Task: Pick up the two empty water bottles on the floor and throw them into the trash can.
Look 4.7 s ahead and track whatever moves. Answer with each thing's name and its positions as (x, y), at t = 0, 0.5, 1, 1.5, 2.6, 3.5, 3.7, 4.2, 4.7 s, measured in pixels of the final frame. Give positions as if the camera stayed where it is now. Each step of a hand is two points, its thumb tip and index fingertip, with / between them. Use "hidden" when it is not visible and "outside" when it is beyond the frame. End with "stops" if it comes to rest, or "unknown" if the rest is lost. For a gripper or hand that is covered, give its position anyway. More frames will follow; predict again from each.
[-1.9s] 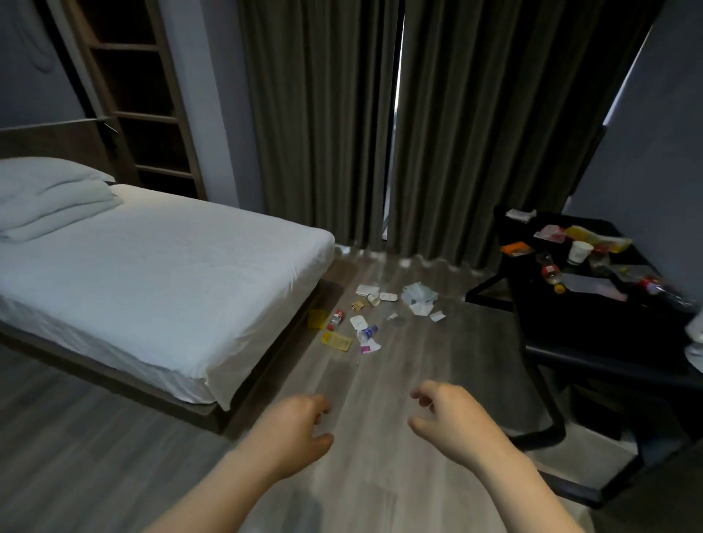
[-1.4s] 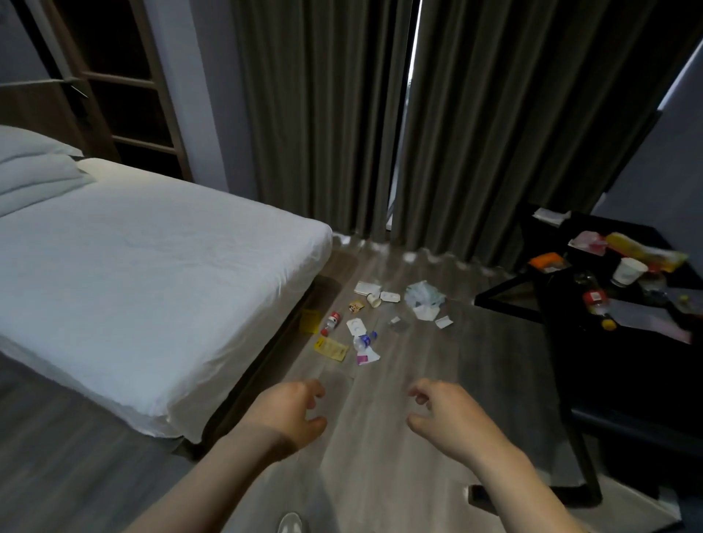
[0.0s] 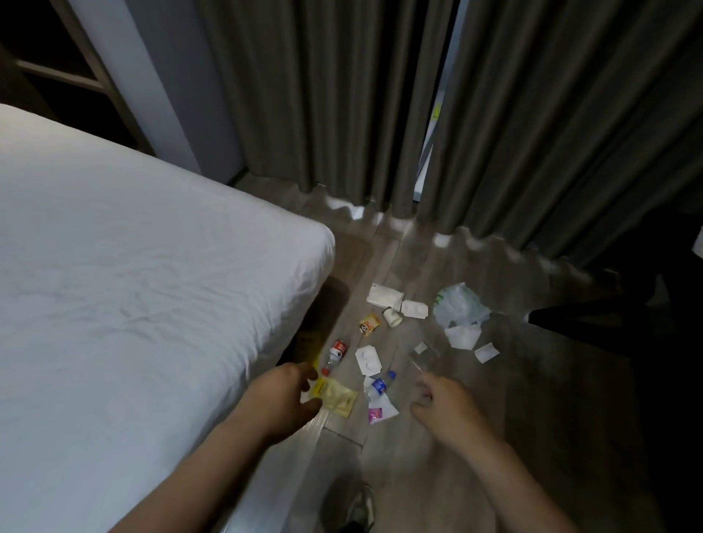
clear bottle with red label: (335, 354) (335, 354) (335, 354) (338, 348) (342, 339) (407, 239) (427, 174) (698, 63) hidden
clear bottle with blue label and cap: (378, 388) (378, 388) (378, 388) (378, 386) (383, 364) (489, 283) (540, 229) outside hidden
left hand: (324, 394)/(322, 373) (340, 340)/(335, 331) (342, 358)/(338, 347) (343, 368)/(335, 348) (342, 351)/(333, 331) (409, 260)/(400, 231) (420, 199)/(417, 158) (622, 135)/(641, 28) unknown
right hand: (411, 403)/(412, 383) (405, 362)/(412, 354) (380, 373)/(388, 367) (372, 383)/(388, 373) (370, 365)/(391, 352) (469, 279)/(520, 255) (515, 223)/(589, 196) unknown

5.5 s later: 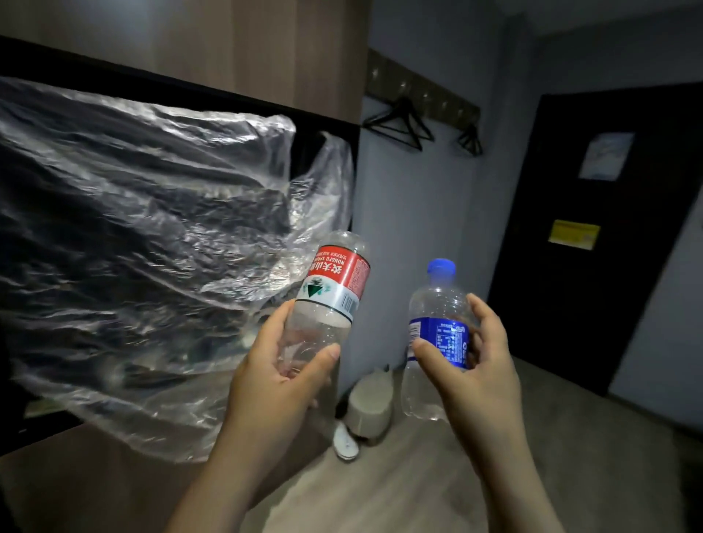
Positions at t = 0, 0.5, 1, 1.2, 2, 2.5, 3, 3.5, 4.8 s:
clear bottle with red label: (327, 297) (368, 268) (407, 247) (418, 245) (435, 241) (470, 246) (481, 253) (477, 254) (466, 301)
clear bottle with blue label and cap: (437, 342) (431, 306) (459, 277) (469, 271) (470, 263) (506, 262) (513, 268) (505, 268) (487, 305)
left hand: (337, 351)/(311, 299) (365, 301)/(358, 270) (405, 268)/(400, 246) (415, 263)/(411, 244) (433, 251)/(430, 241) (469, 253)/(466, 246) (481, 257)/(477, 252) (477, 258)/(474, 255) (469, 301)/(462, 302)
right hand: (416, 345)/(466, 292) (415, 306)/(454, 275) (449, 277)/(480, 257) (458, 270)/(486, 254) (463, 264)/(482, 255) (501, 261)/(514, 253) (507, 266)/(523, 262) (501, 265)/(513, 264) (483, 301)/(487, 304)

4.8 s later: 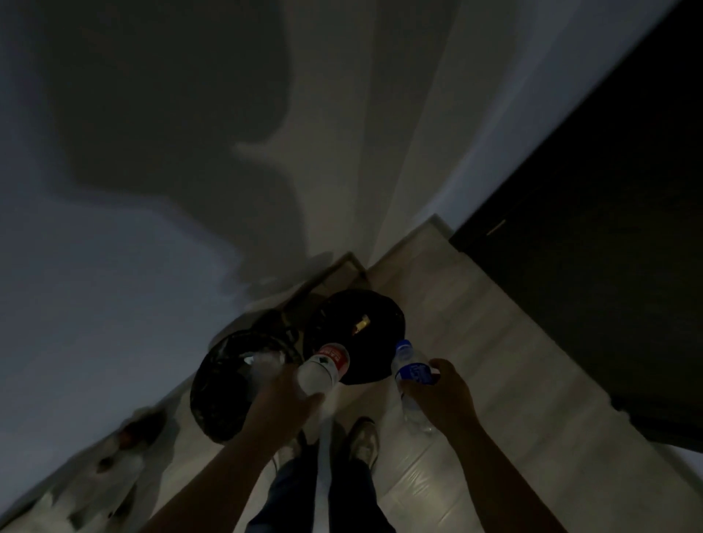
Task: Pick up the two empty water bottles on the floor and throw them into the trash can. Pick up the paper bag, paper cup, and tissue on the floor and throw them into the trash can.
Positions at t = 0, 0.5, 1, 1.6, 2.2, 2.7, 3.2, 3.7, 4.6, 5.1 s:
clear bottle with red label: (323, 368) (346, 339) (335, 341) (324, 340) (324, 340) hidden hidden hidden hidden hidden
clear bottle with blue label and cap: (415, 380) (395, 367) (384, 357) (357, 329) (357, 329) hidden hidden hidden hidden hidden
left hand: (322, 394)/(304, 370) (345, 350)/(337, 342) (335, 350)/(329, 341) (318, 358)/(315, 352) (268, 403)/(270, 393) outside unknown
right hand: (401, 380)/(427, 360) (386, 362)/(405, 353) (374, 357)/(388, 348) (368, 358)/(376, 348) (349, 393)/(348, 357) outside unknown

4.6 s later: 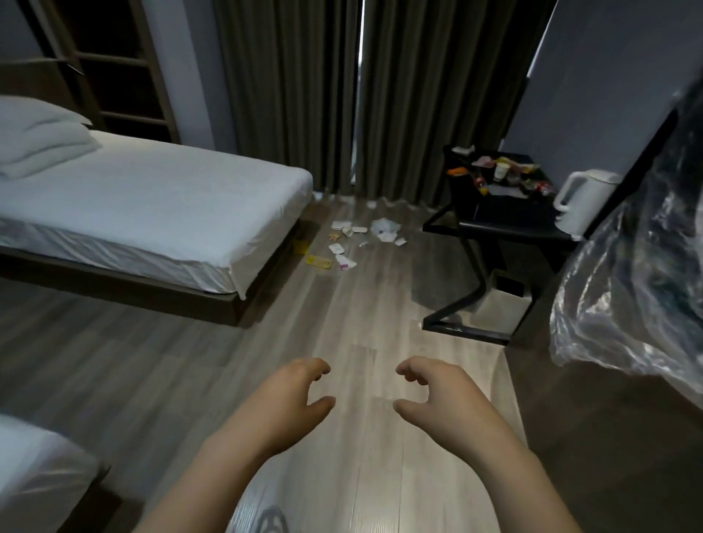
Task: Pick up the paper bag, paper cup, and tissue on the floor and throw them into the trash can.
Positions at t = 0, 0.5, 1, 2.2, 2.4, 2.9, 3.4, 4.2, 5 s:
left hand: (336, 390)/(334, 359) (287, 246)/(288, 233) (303, 200)/(304, 193) (315, 153)/(316, 152) (322, 151)/(322, 151) (338, 150)/(337, 150) (333, 157)/(332, 158) (332, 226)/(331, 225) (326, 258)/(325, 253)
right hand: (395, 397)/(390, 364) (322, 256)/(324, 243) (329, 209)/(331, 203) (337, 158)/(338, 156) (342, 156)/(343, 155) (358, 152)/(357, 152) (354, 157)/(354, 157) (347, 219)/(346, 217) (341, 255)/(338, 250)

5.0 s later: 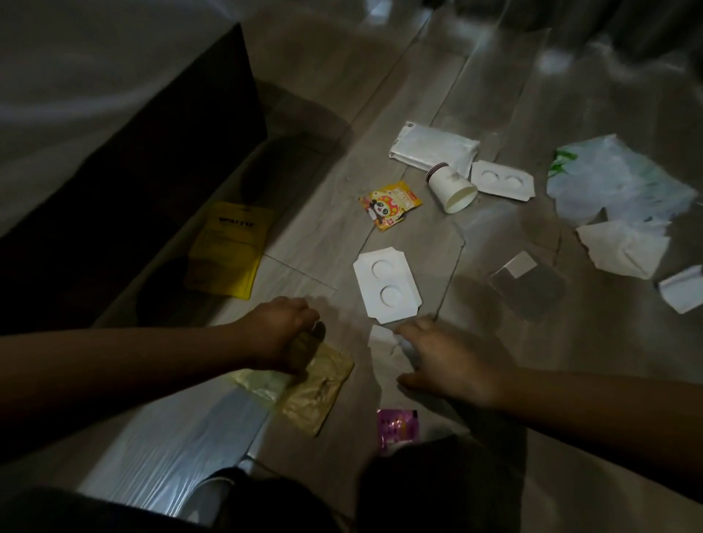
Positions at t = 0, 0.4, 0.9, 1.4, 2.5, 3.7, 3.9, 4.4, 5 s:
pale yellow translucent pouch: (299, 381) (297, 380) (279, 351) (254, 295) (353, 293) (385, 230) (385, 230) (377, 252) (398, 259)
bright yellow WAITU pouch: (228, 248) (228, 248) (228, 248) (228, 248) (345, 221) (320, 232) (323, 246) (344, 289) (349, 298)
orange cartoon snack packet: (390, 204) (390, 204) (390, 204) (390, 204) (390, 204) (390, 204) (390, 204) (362, 199) (371, 211)
white paper cup: (451, 188) (451, 188) (451, 188) (451, 188) (451, 188) (441, 193) (440, 198) (405, 231) (393, 269)
white tissue: (398, 379) (398, 380) (398, 339) (374, 291) (443, 311) (458, 326) stops
small pink wrapper: (398, 428) (398, 428) (379, 355) (366, 326) (437, 357) (433, 370) stops
white card with two circles: (387, 285) (387, 285) (387, 285) (387, 285) (440, 284) (435, 288) stops
left hand: (309, 375)/(322, 324) (297, 367)/(310, 321) (279, 338)/(265, 325) (249, 278)/(236, 285) (349, 273)/(337, 266) (377, 212)/(361, 198) (381, 210)/(366, 189) (370, 222)/(348, 223) (408, 242)/(349, 216)
right hand: (394, 375)/(389, 325) (389, 382)/(383, 336) (388, 318)/(384, 310) (367, 322)/(374, 249) (429, 336)/(444, 289) (435, 210)/(455, 184) (434, 215)/(453, 194) (396, 251)/(417, 227) (457, 320)/(492, 252)

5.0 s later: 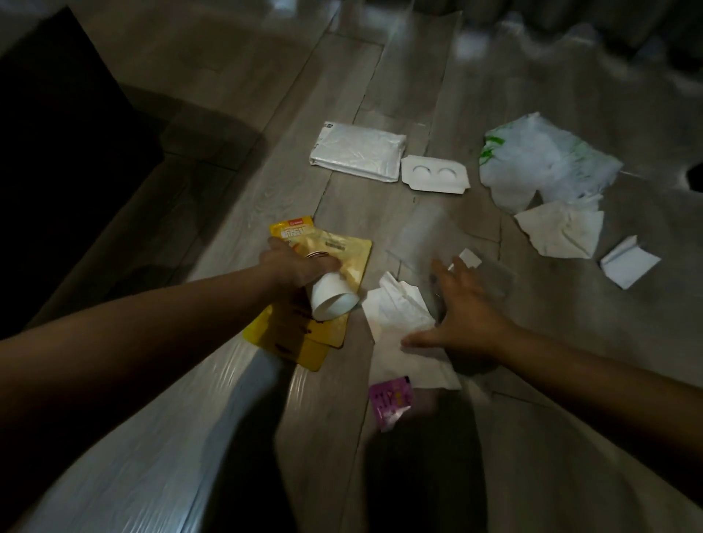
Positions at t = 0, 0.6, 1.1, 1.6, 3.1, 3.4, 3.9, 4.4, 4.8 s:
white tissue: (406, 344) (400, 333) (399, 327) (408, 321) (442, 311) (438, 315) (438, 317) (438, 319) (432, 309)
small pink wrapper: (391, 400) (398, 395) (401, 377) (408, 345) (422, 292) (419, 293) (421, 292) (421, 292) (425, 275)
white card with two circles: (384, 304) (386, 295) (388, 291) (407, 289) (433, 261) (434, 263) (436, 263) (436, 262) (437, 255)
clear plastic bag with white sticker: (459, 258) (459, 258) (459, 258) (459, 258) (438, 237) (444, 238) (442, 238) stops
left hand: (340, 260)/(272, 238) (334, 262)/(287, 246) stops
right hand: (404, 343)/(433, 257) (394, 376)/(415, 284) (394, 390)/(387, 300) (397, 351)/(408, 298) (424, 302)/(446, 227) (420, 303)/(444, 240) (418, 303)/(452, 242) (415, 300)/(450, 246) (418, 283)/(447, 243)

